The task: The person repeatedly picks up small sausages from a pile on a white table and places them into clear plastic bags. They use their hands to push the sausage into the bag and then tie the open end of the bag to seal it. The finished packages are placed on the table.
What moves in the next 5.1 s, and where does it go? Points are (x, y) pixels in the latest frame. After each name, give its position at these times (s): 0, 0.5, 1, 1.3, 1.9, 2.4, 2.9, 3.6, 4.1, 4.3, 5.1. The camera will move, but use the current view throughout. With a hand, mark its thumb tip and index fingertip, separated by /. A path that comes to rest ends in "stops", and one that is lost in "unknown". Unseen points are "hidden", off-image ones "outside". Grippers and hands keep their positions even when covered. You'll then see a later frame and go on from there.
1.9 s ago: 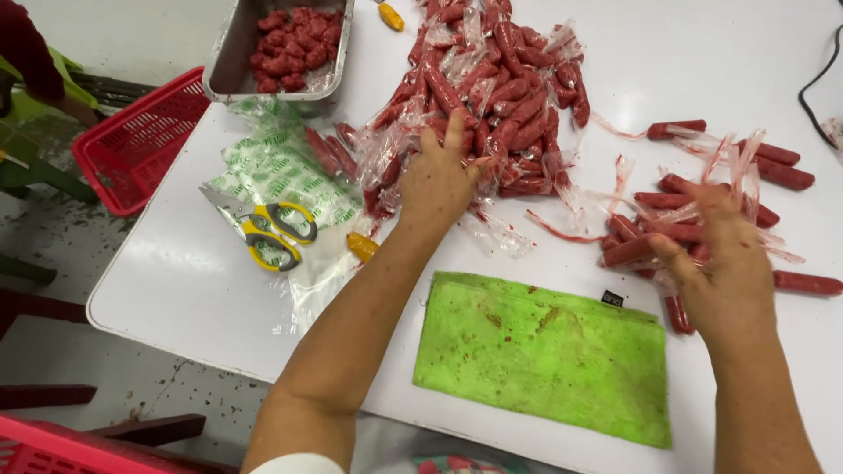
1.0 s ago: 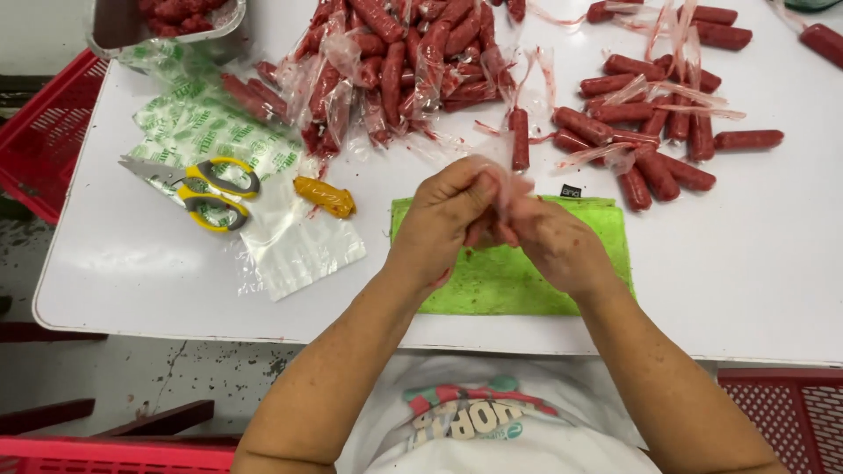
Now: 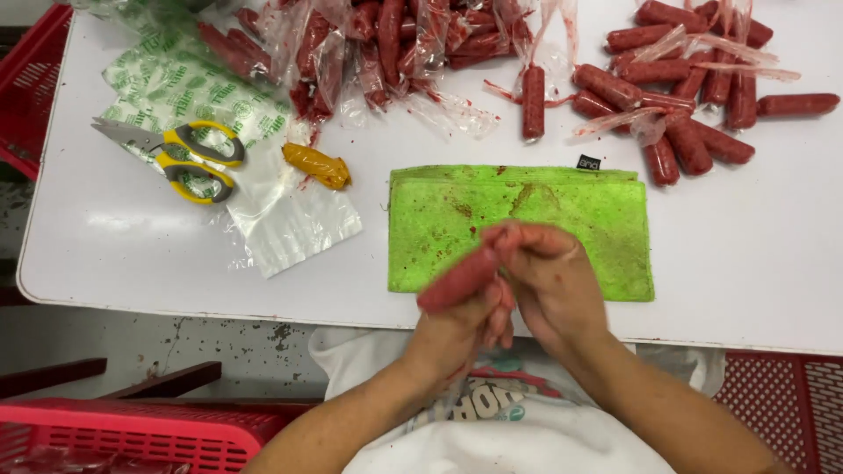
red sausage in clear plastic: (458, 280) (483, 253) (479, 229) (476, 234) (541, 190) (604, 148) stops
red sausage in clear plastic: hidden hidden hidden hidden outside (474, 200) (474, 193) (484, 229) (420, 182) (366, 214) (226, 178)
left hand: (502, 281)/(505, 308) (464, 251)/(464, 240) (470, 221)/(442, 186) (474, 203)/(486, 204) outside/(382, 19) (486, 65)/(505, 82) (460, 89)/outside (509, 238)/(468, 250) (440, 227)/(437, 157) (375, 240)/(409, 203) (240, 169)/(251, 162)
right hand: (501, 258)/(506, 249) (490, 251)/(482, 263) (462, 232)/(487, 200) (466, 220)/(462, 220) (549, 90)/(557, 29) (478, 155)/(476, 163) (506, 147)/(486, 151) (540, 224)/(496, 189) (437, 179)/(427, 190) (397, 123)/(430, 144) unknown

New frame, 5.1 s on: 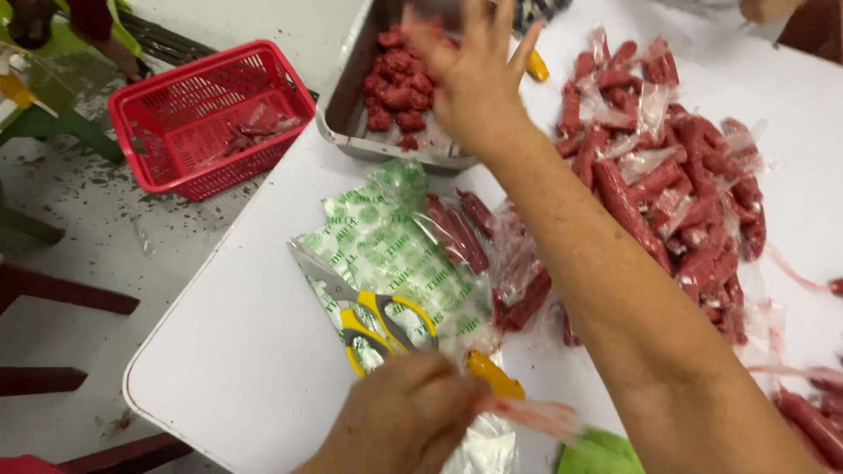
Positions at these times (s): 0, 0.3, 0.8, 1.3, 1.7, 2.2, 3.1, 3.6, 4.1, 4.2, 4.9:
red sausage in clear plastic: (448, 402) (521, 302) outside outside outside outside outside outside outside stops
left hand: (472, 405)/(480, 394) (546, 305)/(563, 284) outside outside outside outside (694, 472)/(693, 472) (837, 350)/(842, 346) outside outside outside

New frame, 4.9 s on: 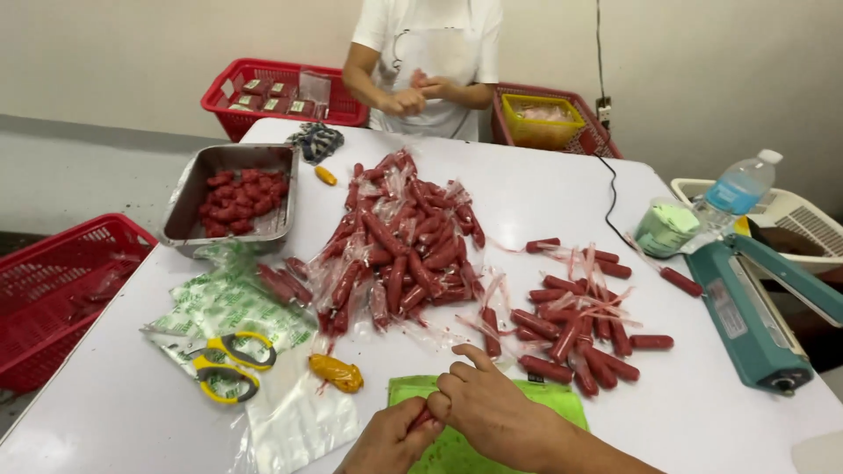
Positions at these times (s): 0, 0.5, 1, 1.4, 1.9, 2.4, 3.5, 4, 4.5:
red sausage in clear plastic: (421, 417) (378, 411) (324, 410) (294, 419) (299, 417) (308, 439) (223, 430) (269, 339) (415, 376)
left hand: (439, 423)/(428, 432) (395, 421)/(395, 391) (324, 415)/(374, 381) (278, 355)/(318, 341) (252, 350)/(299, 348) (308, 380)/(312, 334) (252, 423)/(274, 395) (273, 328)/(283, 311) (410, 365)/(422, 361)
right hand: (455, 403)/(449, 413) (393, 401)/(392, 403) (373, 339)/(387, 353) (344, 397)/(322, 366) (339, 377)/(336, 380) (351, 380)/(340, 391) (285, 222)/(310, 219) (267, 303)/(254, 290) (428, 379)/(427, 400)

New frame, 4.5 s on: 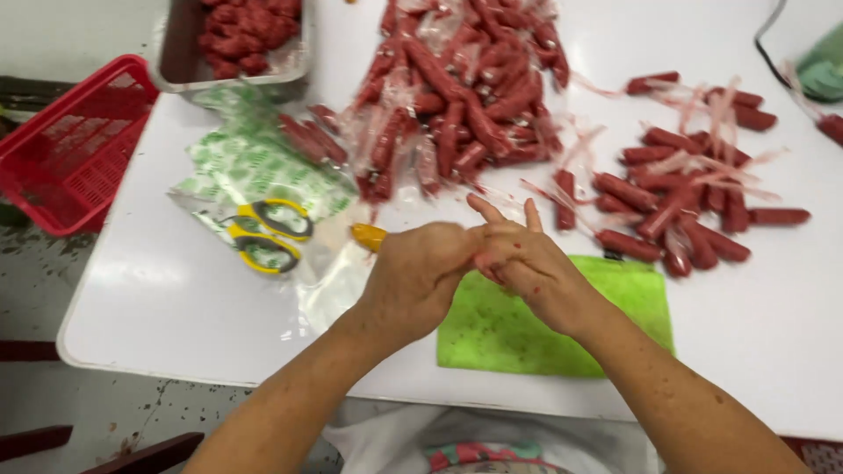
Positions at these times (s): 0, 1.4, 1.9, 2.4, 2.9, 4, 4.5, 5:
red sausage in clear plastic: (477, 263) (447, 432) (497, 287) (515, 328) (511, 311) (626, 161) stops
red sausage in clear plastic: (485, 128) (485, 128) (485, 128) (485, 128) (485, 128) (506, 312) (511, 323) (479, 329)
left hand: (473, 255)/(488, 249) (474, 429)/(469, 439) (543, 335)/(549, 345) (556, 346)/(525, 321) (518, 301)/(504, 281) (558, 246)/(549, 288) (537, 342)/(508, 347) (510, 345)/(487, 342)
right hand: (491, 265)/(488, 286) (526, 395)/(518, 410) (545, 311)/(544, 315) (543, 334)/(527, 331) (506, 309)/(529, 283) (566, 264)/(542, 239) (563, 330)/(530, 310) (512, 312)/(518, 327)

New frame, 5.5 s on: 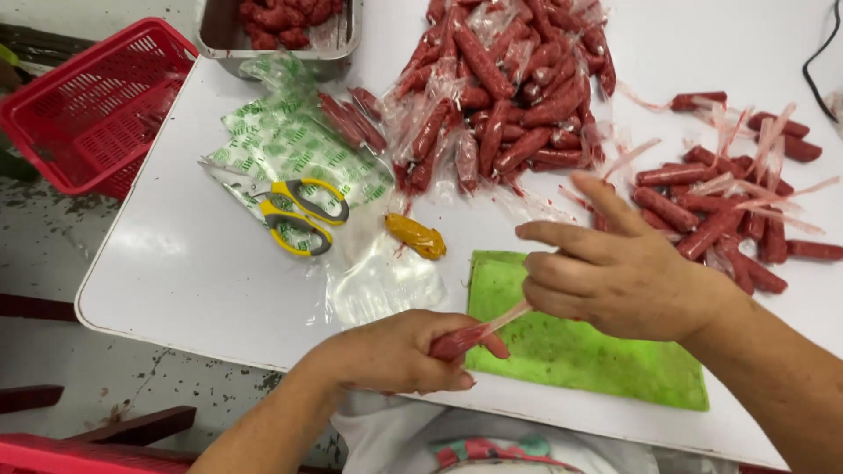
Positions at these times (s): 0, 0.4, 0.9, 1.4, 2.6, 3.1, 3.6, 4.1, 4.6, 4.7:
red sausage in clear plastic: (454, 344) (370, 290) (351, 263) (475, 291) (536, 417) (575, 352) (557, 346) (542, 320) (559, 335) (555, 345)
left hand: (471, 377)/(505, 346) (408, 281)/(421, 231) (393, 250)/(376, 248) (497, 288)/(501, 287) (570, 398)/(578, 378) (541, 324)/(552, 327) (582, 380)/(577, 323) (565, 358)/(535, 296) (591, 316)/(592, 320) (545, 254)/(552, 258)
right hand: (532, 279)/(535, 286) (431, 220)/(433, 210) (305, 61)/(300, 65) (527, 293)/(518, 306) (621, 398)/(614, 402) (588, 331)/(578, 346) (590, 355)/(573, 359) (553, 320)/(565, 291) (558, 325)/(545, 307) (563, 295)/(547, 299)

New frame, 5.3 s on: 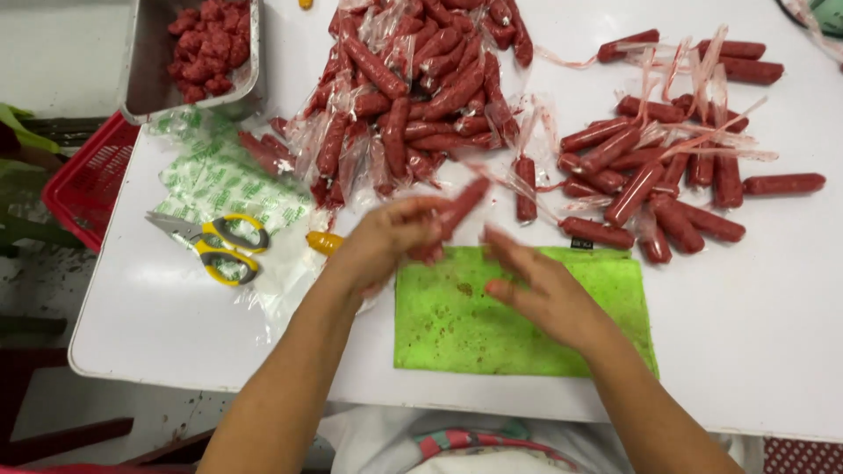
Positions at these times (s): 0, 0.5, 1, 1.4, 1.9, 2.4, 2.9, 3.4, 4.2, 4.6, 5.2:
red sausage in clear plastic: (456, 212) (446, 318) (419, 343) (370, 349) (248, 366) (242, 315) (284, 240) (446, 397) (455, 280) (465, 336) (464, 318)
left hand: (440, 237)/(451, 209) (452, 331)/(446, 331) (448, 349)/(427, 358) (413, 360)/(389, 357) (313, 308)/(331, 258) (275, 305)/(281, 315) (278, 202)/(298, 221) (426, 397)/(468, 416) (468, 318)/(473, 323) (489, 366)/(470, 317) (457, 325)/(418, 275)
right hand: (493, 274)/(490, 229) (474, 321)/(452, 258) (454, 317)/(463, 329) (392, 319)/(403, 320) (294, 291)/(308, 275) (160, 0)/outside (349, 233)/(366, 247) (448, 394)/(446, 388) (499, 303)/(490, 313) (486, 334)/(475, 345) (451, 322)/(475, 281)

